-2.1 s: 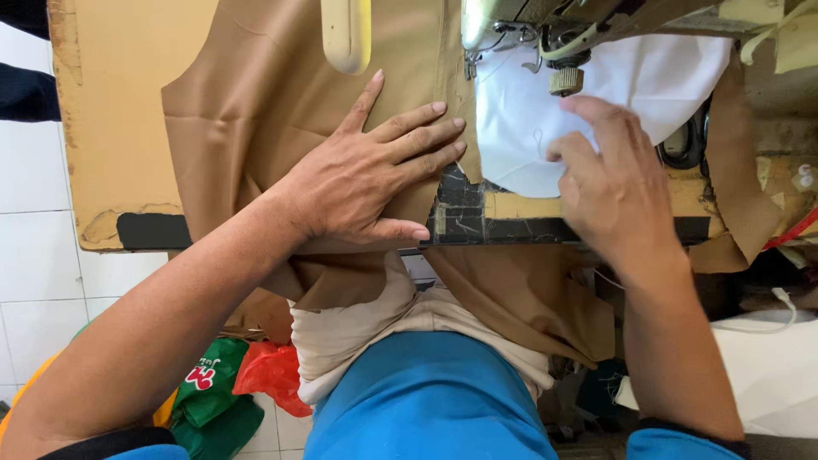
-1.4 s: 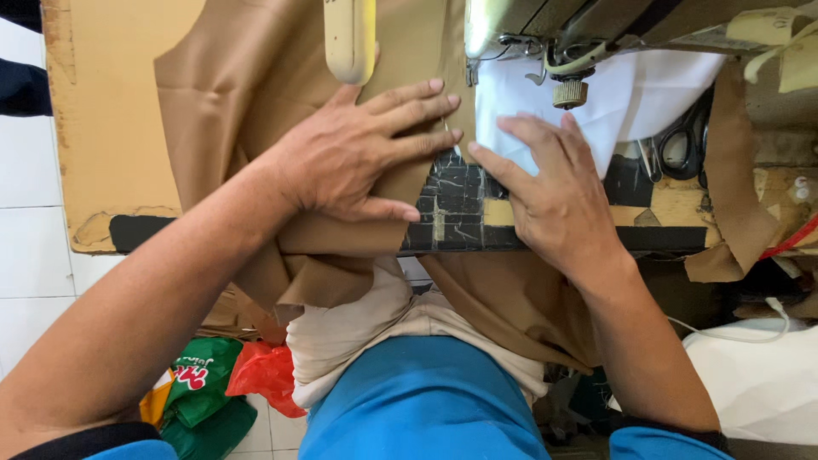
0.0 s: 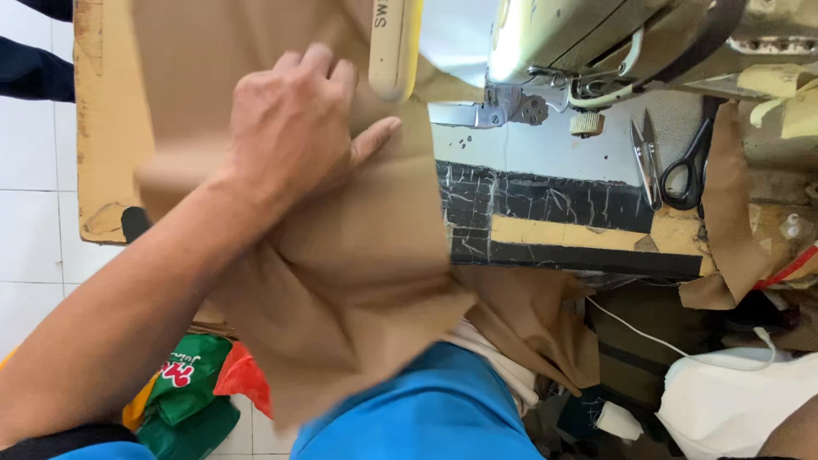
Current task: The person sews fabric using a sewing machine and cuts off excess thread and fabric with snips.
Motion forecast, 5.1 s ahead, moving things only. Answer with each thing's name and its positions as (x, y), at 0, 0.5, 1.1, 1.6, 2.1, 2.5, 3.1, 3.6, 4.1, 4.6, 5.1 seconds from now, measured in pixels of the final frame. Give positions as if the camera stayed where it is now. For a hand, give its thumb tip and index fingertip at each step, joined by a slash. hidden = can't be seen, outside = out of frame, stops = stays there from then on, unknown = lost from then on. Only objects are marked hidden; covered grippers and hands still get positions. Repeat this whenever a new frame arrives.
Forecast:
brown trouser panel with white pocket lining: (320, 204) (319, 180) (279, 182) (241, 191) (246, 190) (233, 210) (237, 219) (272, 236) (286, 219) (273, 200) (261, 192)
metal thread snips: (647, 160) (647, 160) (647, 160) (529, 155) (539, 155) (545, 154) (597, 168) stops
left hand: (402, 121)/(339, 95) (394, 72)/outside (343, 89)/(293, 48) (290, 71)/(273, 82) (284, 77)/(269, 92) (274, 131)/(271, 123) (193, 154)/(145, 76) (288, 139)/(311, 140) (315, 195)/(290, 96) (309, 192)/(282, 76) (422, 228)/(427, 145)

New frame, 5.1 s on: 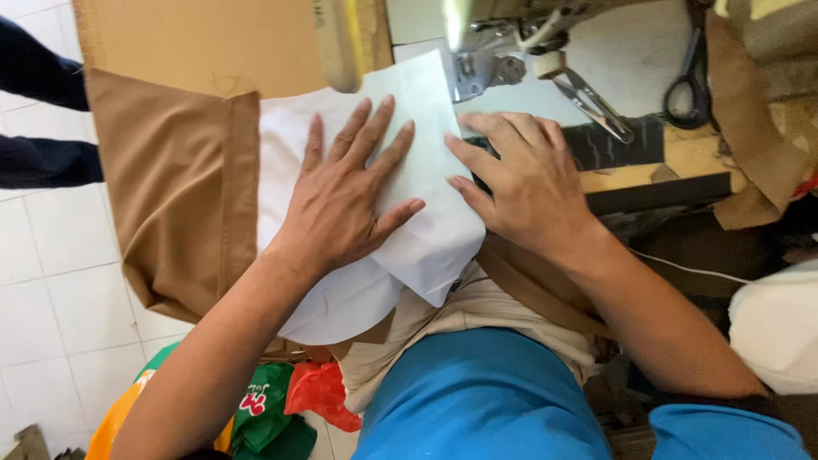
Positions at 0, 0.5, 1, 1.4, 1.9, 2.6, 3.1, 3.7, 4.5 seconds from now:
brown trouser panel with white pocket lining: (268, 204) (320, 204) (425, 202) (407, 205) (427, 213) (293, 208) stops
metal thread snips: (594, 106) (594, 106) (594, 106) (594, 106) (594, 106) (594, 106) (594, 106) (598, 92) (513, 154)
brown pocket facing piece: hidden hidden hidden hidden hidden (366, 225) (358, 198) (395, 128) (414, 130)
brown pocket facing piece: hidden hidden hidden hidden outside (575, 283) (530, 166) (554, 163) (552, 148)
left hand: (423, 204)/(410, 125) (458, 178)/(438, 95) (465, 210)/(451, 122) (448, 211)/(436, 124) (494, 243)/(489, 165) (324, 182)/(317, 168) (473, 208)/(445, 223) (467, 179)/(472, 146) (485, 188)/(495, 149)
right hand: (458, 164)/(465, 128) (561, 269)/(562, 262) outside outside outside (559, 299)/(534, 258) (546, 171)/(518, 154) (613, 93)/(614, 88) (510, 168)/(521, 158)

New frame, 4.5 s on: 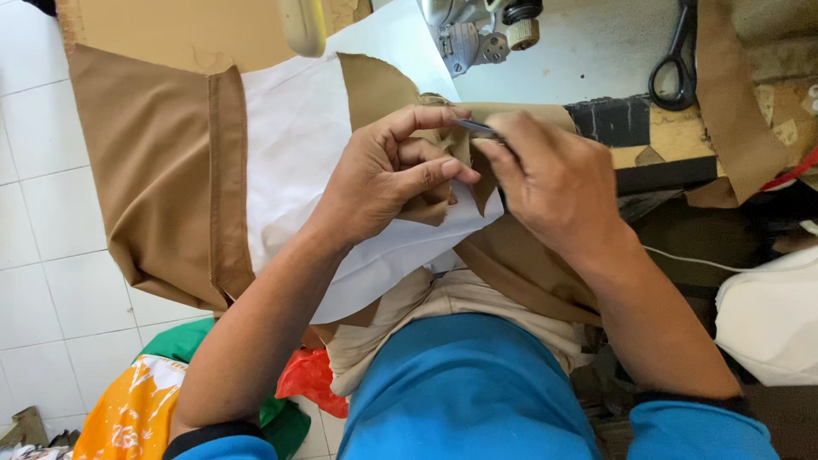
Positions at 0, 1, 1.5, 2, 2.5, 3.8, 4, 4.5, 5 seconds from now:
metal thread snips: (492, 133) (492, 179) (485, 183) (478, 182) (495, 167) (752, 139) (809, 133) (737, 79) (780, 136)
brown pocket facing piece: (383, 102) (382, 105) (378, 109) (381, 110) (379, 113) (329, 142) (342, 166) (573, 255) (765, 105)
brown pocket facing piece: (524, 121) (515, 128) (513, 127) (520, 128) (513, 123) (682, 90) (677, 95) (660, 83) (702, 115)
left hand: (456, 162)/(468, 123) (431, 181)/(432, 114) (430, 190)/(455, 111) (444, 195)/(469, 114) (439, 194)/(459, 122) (258, 150)/(263, 83) (286, 190)/(316, 120) (600, 185)/(686, 181) (775, 19)/outside
right hand: (483, 143)/(495, 134) (468, 190)/(489, 188) (459, 196)/(495, 195) (452, 189)/(490, 193) (471, 180)/(498, 194) (760, 108)/(777, 87) (767, 107)/(780, 85) (728, 70)/(743, 69) unknown

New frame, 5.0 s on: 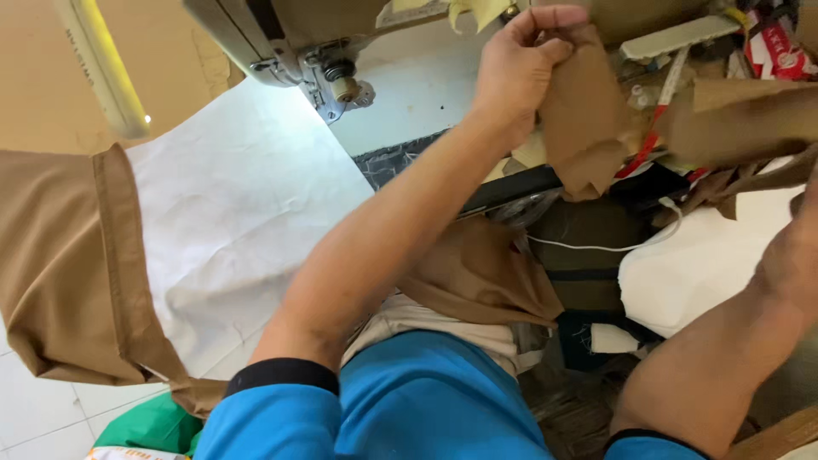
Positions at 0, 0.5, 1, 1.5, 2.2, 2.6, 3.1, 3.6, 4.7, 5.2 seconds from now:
brown trouser panel with white pocket lining: (160, 243) (160, 243) (160, 243) (160, 243) (149, 261) (150, 257) (153, 254) (150, 259) (151, 247) (150, 239)
metal thread snips: (594, 136) (638, 198) (407, 258) (456, 127) stops
brown pocket facing piece: (531, 129) (567, 163) (317, 199) (263, 217) (271, 176) (284, 202) (292, 194) (292, 194) (295, 188) (293, 182)
left hand: (568, 45)/(585, 23) (486, 126)/(484, 143) (301, 199)/(319, 208) (203, 232)/(219, 201) (222, 161)/(182, 138) (241, 177)/(223, 145) (244, 168)/(226, 142) (241, 171)/(213, 129) (313, 218)/(317, 143) (316, 214)/(317, 139)

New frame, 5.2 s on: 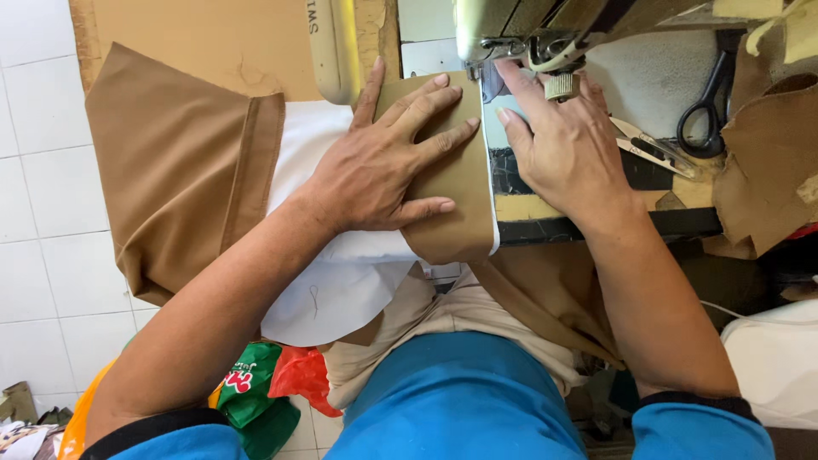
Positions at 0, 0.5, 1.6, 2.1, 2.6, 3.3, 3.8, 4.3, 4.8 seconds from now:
brown trouser panel with white pocket lining: (281, 192) (285, 185) (277, 196) (315, 198) (337, 188) (333, 175) (333, 166) (347, 185) (341, 171)
metal thread snips: (649, 148) (649, 148) (649, 148) (649, 148) (649, 148) (649, 148) (649, 148) (669, 133) (668, 146)
brown pocket facing piece: (441, 166) (443, 166) (425, 163) (472, 166) (516, 170) (516, 170) (520, 160) (541, 165) (531, 150)
left hand: (461, 210)/(477, 123) (460, 212)/(478, 124) (375, 185)/(341, 102) (426, 188)/(401, 78) (475, 181)/(457, 83) (476, 202)/(476, 111) (476, 192)/(477, 95) (495, 279)/(500, 182) (477, 286)/(499, 195)
right hand: (504, 112)/(502, 56) (501, 113)/(500, 56) (484, 139)/(479, 112) (524, 148)/(519, 123) (522, 134)/(511, 98) (496, 113)/(490, 59) (518, 149)/(516, 90) (631, 153)/(628, 135) (524, 206)/(517, 178)

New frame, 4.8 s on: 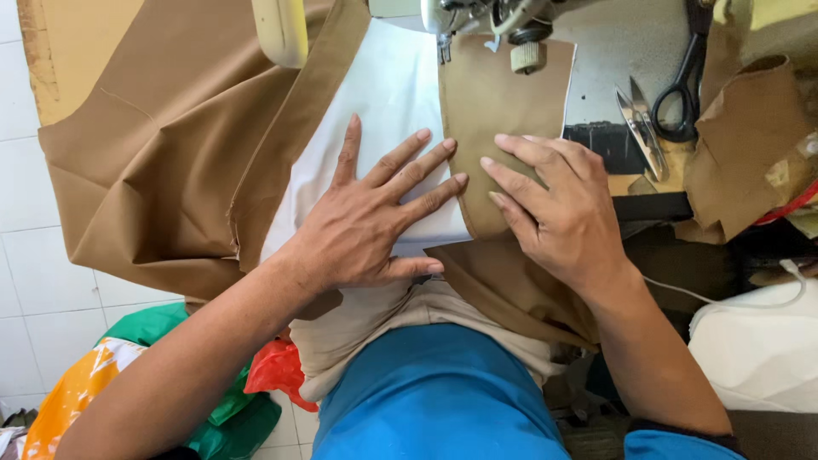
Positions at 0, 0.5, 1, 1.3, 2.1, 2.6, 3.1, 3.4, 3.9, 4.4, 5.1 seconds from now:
brown trouser panel with white pocket lining: (300, 147) (296, 120) (265, 106) (265, 104) (260, 127) (261, 108) (251, 95) (260, 96) (262, 97) (263, 96) (258, 89)
brown pocket facing piece: (501, 128) (495, 119) (485, 110) (483, 113) (487, 88) (479, 76) (481, 74) (477, 70) (476, 69) (467, 61) hidden
left hand: (447, 270)/(470, 176) (437, 226)/(463, 133) (419, 180)/(455, 86) (422, 178)/(455, 79) (456, 240)/(473, 143) (437, 205)/(464, 106) (423, 185)/(456, 87) (468, 227)/(477, 127) (455, 221)/(472, 125) (446, 182)/(447, 96) (443, 136)/(422, 65)
right hand: (495, 187)/(487, 158) (491, 143)/(480, 108) (484, 107)/(478, 52) (501, 146)/(497, 102) (490, 168)/(477, 139) (484, 138)/(474, 105) (525, 142)/(484, 129) (513, 147)/(483, 132) (512, 132)/(474, 116) (489, 118)/(460, 85) (471, 105)/(456, 58)

